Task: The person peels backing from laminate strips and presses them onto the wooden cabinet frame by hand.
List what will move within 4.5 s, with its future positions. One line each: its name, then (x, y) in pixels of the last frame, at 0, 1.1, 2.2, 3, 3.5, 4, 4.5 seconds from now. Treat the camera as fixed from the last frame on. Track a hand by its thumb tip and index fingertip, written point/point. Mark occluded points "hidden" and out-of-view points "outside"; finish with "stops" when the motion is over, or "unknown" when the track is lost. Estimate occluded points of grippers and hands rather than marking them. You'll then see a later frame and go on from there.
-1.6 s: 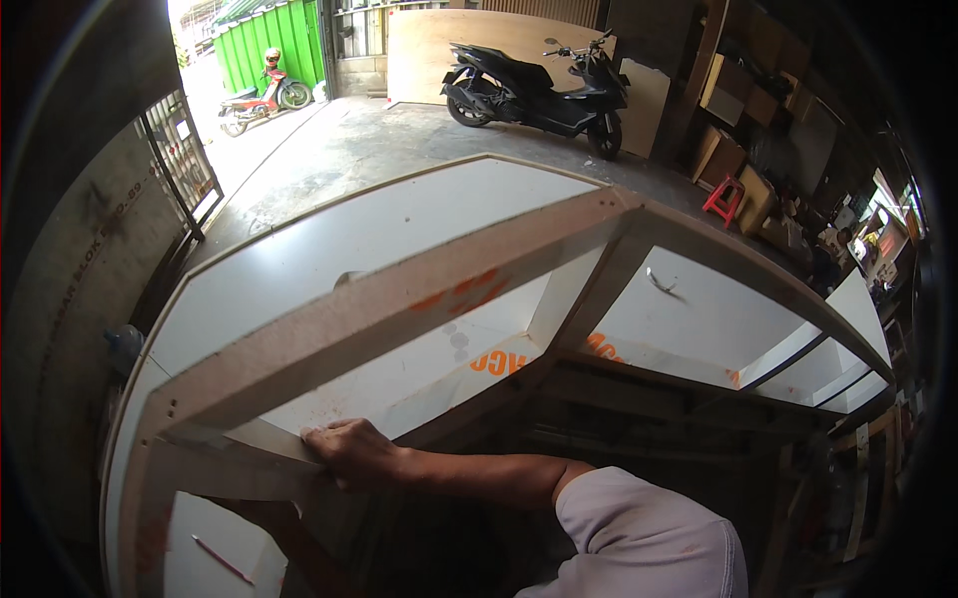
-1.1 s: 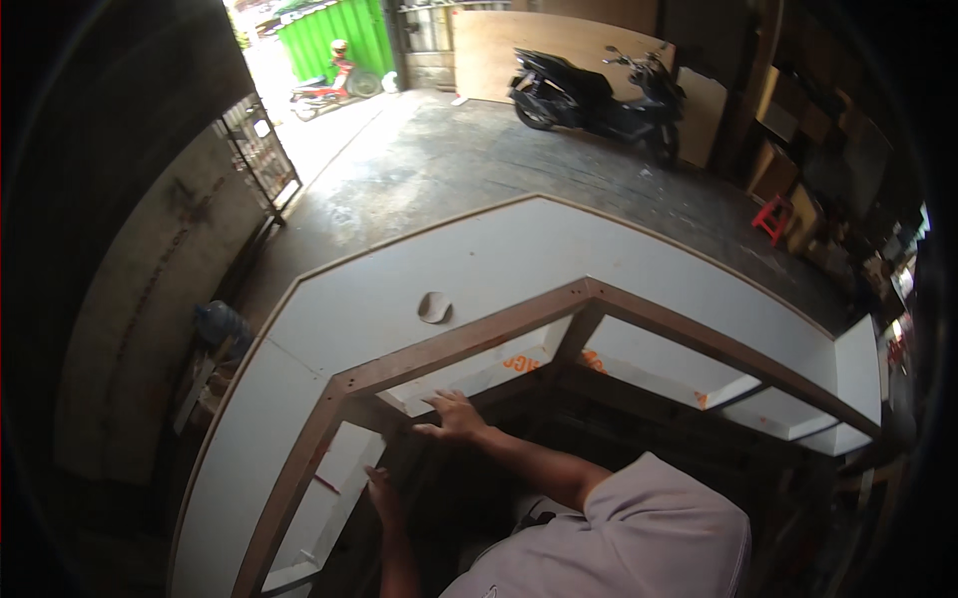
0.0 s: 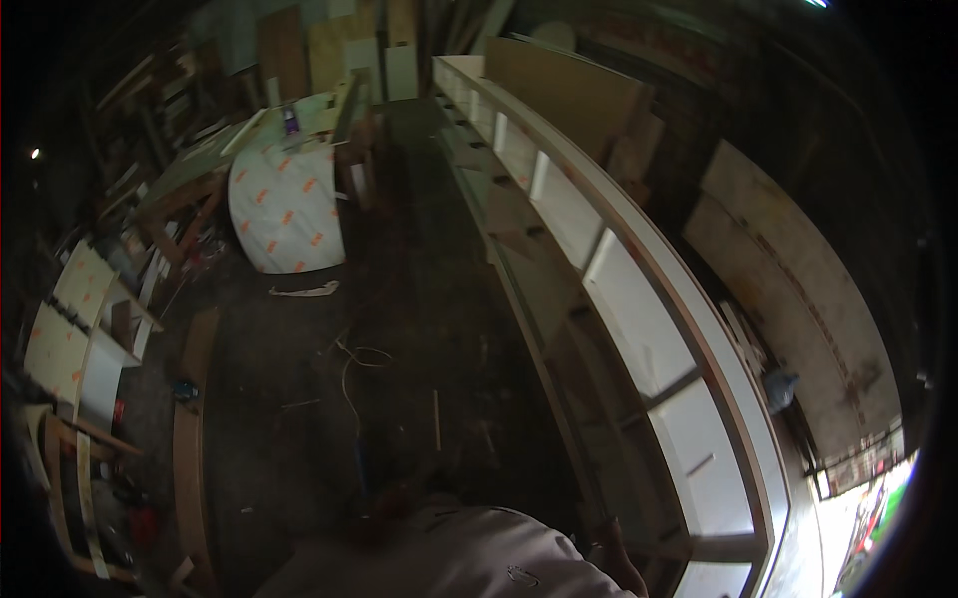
left hand: (403, 492)/(394, 494) (376, 350)/(375, 367) (376, 197)/(374, 208) (371, 114)/(369, 120) (360, 109)/(357, 114) stops
right hand: (586, 532)/(595, 524) (487, 273)/(491, 273) (475, 210)/(476, 214) (406, 119)/(407, 121) (356, 98)/(355, 99) (330, 109)/(326, 109) (331, 109)/(327, 107)

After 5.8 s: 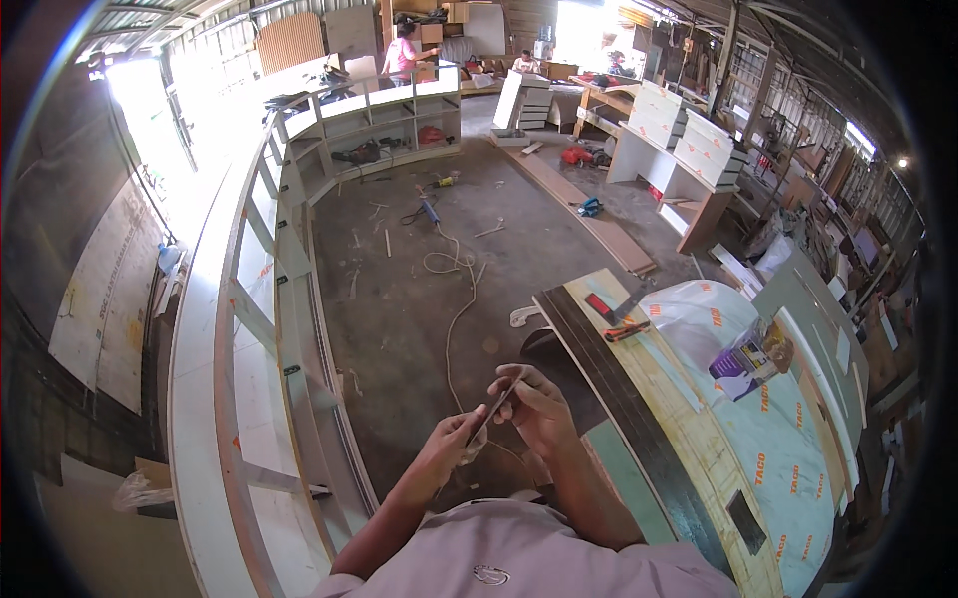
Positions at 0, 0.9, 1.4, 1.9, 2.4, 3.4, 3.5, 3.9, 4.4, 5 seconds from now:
narrow laminate strip: (491, 410) (384, 227) (356, 170) (350, 144) (364, 120) (349, 100) (348, 100) (344, 98) (344, 91) (331, 95)
left hand: (481, 407)/(485, 438) (392, 253)/(395, 263) (365, 189)/(364, 201) (356, 159)/(355, 170) (363, 136)/(364, 146) (351, 113)/(349, 120) (350, 113)/(348, 120) (345, 111)/(344, 116) (343, 103)/(344, 109) (333, 99)/(338, 103)
right hand: (524, 384)/(504, 370) (401, 203)/(392, 205) (374, 154)/(371, 157) (367, 134)/(365, 138) (373, 118)/(371, 119) (361, 99)/(358, 100) (360, 98)/(357, 99) (353, 96)/(351, 98) (350, 92)/(348, 92) (338, 94)/(337, 94)

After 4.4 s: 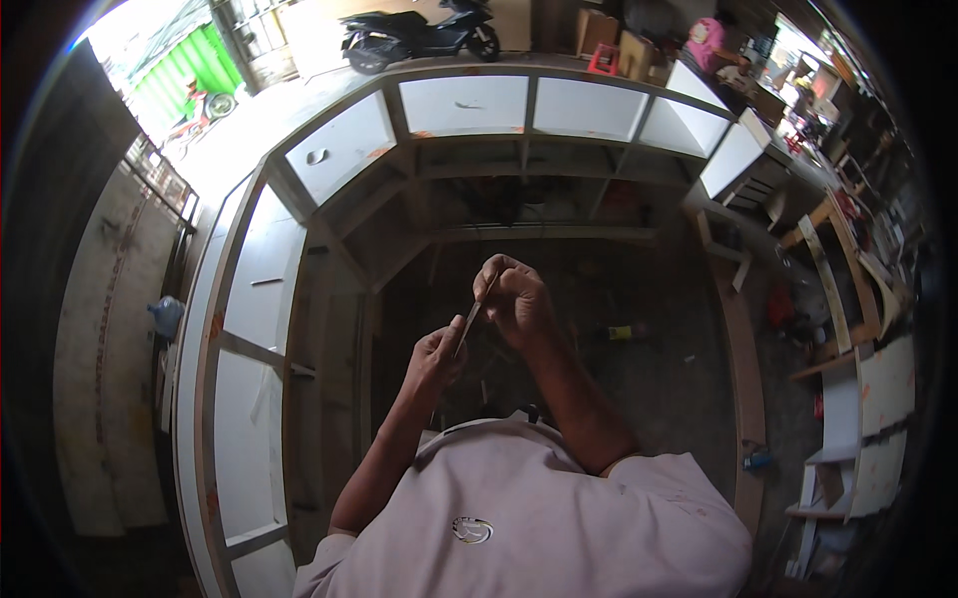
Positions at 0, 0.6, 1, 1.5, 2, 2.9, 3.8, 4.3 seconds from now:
narrow laminate strip: (469, 323) (408, 325) (392, 284) (380, 276) (376, 275) (375, 277) (375, 284) (357, 316)
clear protective film with orange print: hidden hidden hidden hidden hidden hidden (393, 262) (369, 287)
left hand: (455, 319)/(456, 355) (412, 299)/(433, 309) (397, 298)/(403, 297) (376, 295)/(379, 287) (374, 299)/(374, 289) (373, 300)/(370, 291) (371, 300)/(373, 294) (349, 289)/(371, 296)
right hand: (496, 281)/(487, 279) (437, 256)/(435, 235) (405, 245)/(408, 245) (398, 255)/(398, 260) (390, 241)/(389, 250) (396, 249)/(389, 254) (400, 267)/(398, 272) (388, 289)/(394, 295)

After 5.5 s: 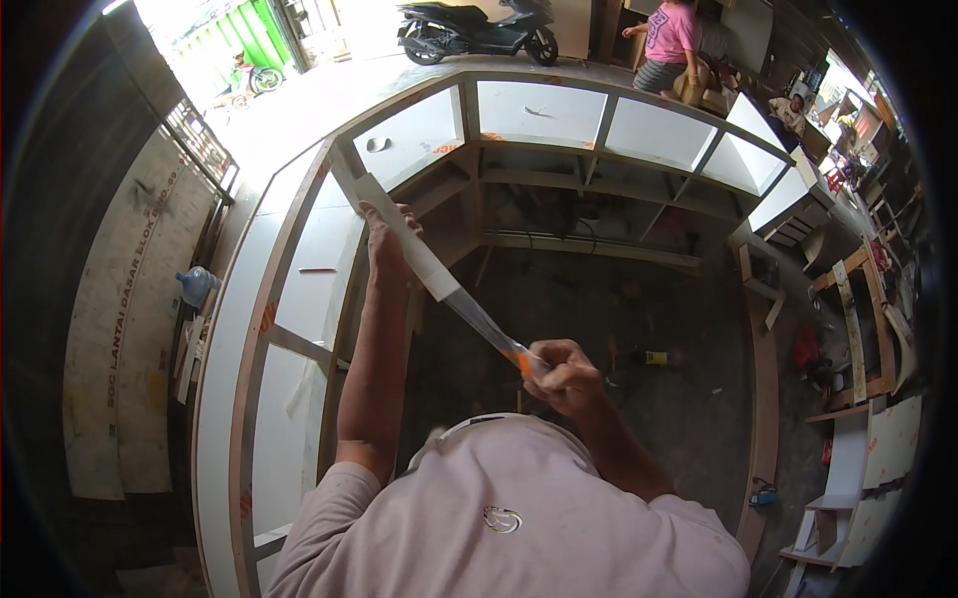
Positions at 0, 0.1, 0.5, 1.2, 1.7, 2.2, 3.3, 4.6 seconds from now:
narrow laminate strip: (406, 239) (399, 231) (397, 223) (434, 224) (439, 200) (436, 195) (515, 194) (465, 117)
clear protective film with orange print: (494, 332) (506, 331) (655, 348) (610, 352) hidden hidden hidden hidden
left hand: (360, 202)/(405, 208) (354, 203)/(398, 205) (350, 211)/(398, 197) (389, 196)/(444, 198) (458, 186)/(459, 199) (466, 199)/(455, 202) (460, 113)/(451, 115) (461, 108)/(456, 110)
right hand: (551, 384)/(543, 379) (580, 386)/(570, 380) (693, 357)/(692, 357) (629, 321)/(631, 320) (571, 245)/(577, 226) (475, 209)/(470, 182) (519, 209)/(516, 199) (466, 147)/(473, 137)

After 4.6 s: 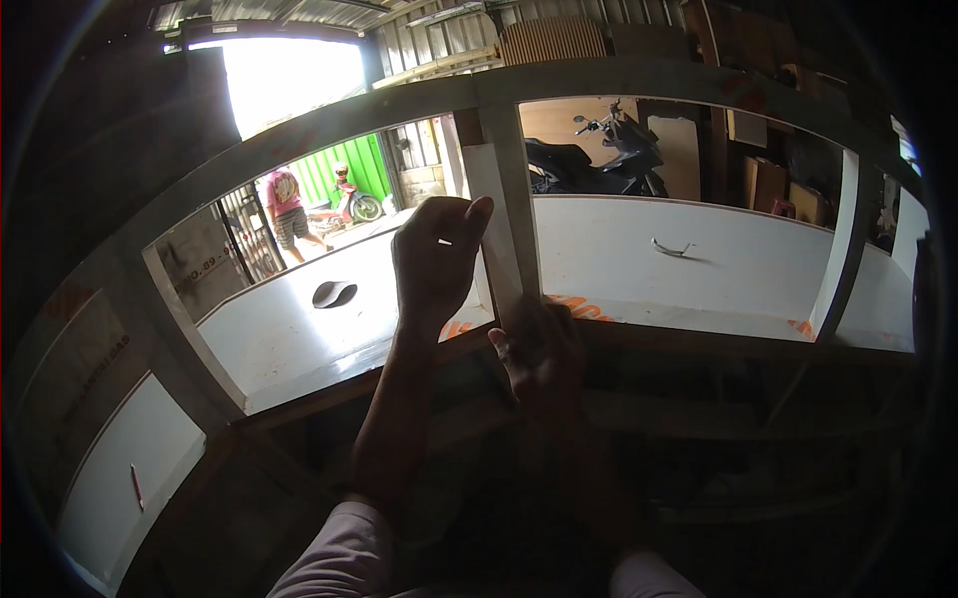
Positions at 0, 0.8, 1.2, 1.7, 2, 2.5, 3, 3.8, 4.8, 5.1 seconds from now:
narrow laminate strip: (497, 239) (485, 220) (482, 220) (477, 219) (481, 221) (484, 220) (481, 219) (478, 224) (472, 217) (473, 216)
left hand: (480, 206)/(473, 218) (471, 184)/(459, 191) (470, 178)/(457, 188) (460, 185)/(461, 170) (466, 170)/(463, 180) (455, 133)/(448, 142) (453, 136)/(442, 146) (450, 129)/(444, 143) (485, 283)/(473, 296) (485, 282)/(474, 296)
right hand: (498, 334)/(518, 305) (485, 330)/(508, 303) (486, 324)/(507, 302) (487, 321)/(502, 300) (488, 320)/(504, 300) (489, 327)/(502, 316) (489, 328)/(501, 319) (488, 328)/(500, 325) (563, 325)/(573, 326) (562, 322)/(571, 322)

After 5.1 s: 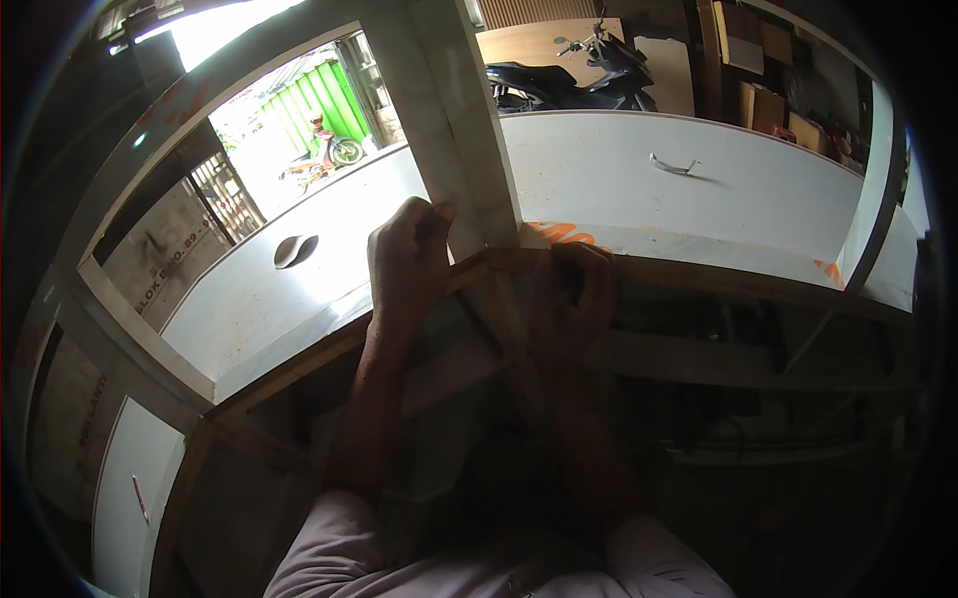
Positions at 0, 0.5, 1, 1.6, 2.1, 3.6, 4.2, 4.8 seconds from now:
left hand: (448, 213)/(438, 231) (445, 204)/(428, 231) (406, 81)/(393, 111) (398, 55)/(397, 84) (396, 60)/(398, 84) outside/(354, 10) outside/(346, 2) (380, 90)/(355, 109)
right hand: (546, 255)/(558, 254) (504, 213)/(536, 177) (476, 102)/(485, 74) (445, 77)/(468, 45) (428, 81)/(475, 57) (415, 33)/(418, 31) (417, 4)/(441, 13) (452, 184)/(493, 131)

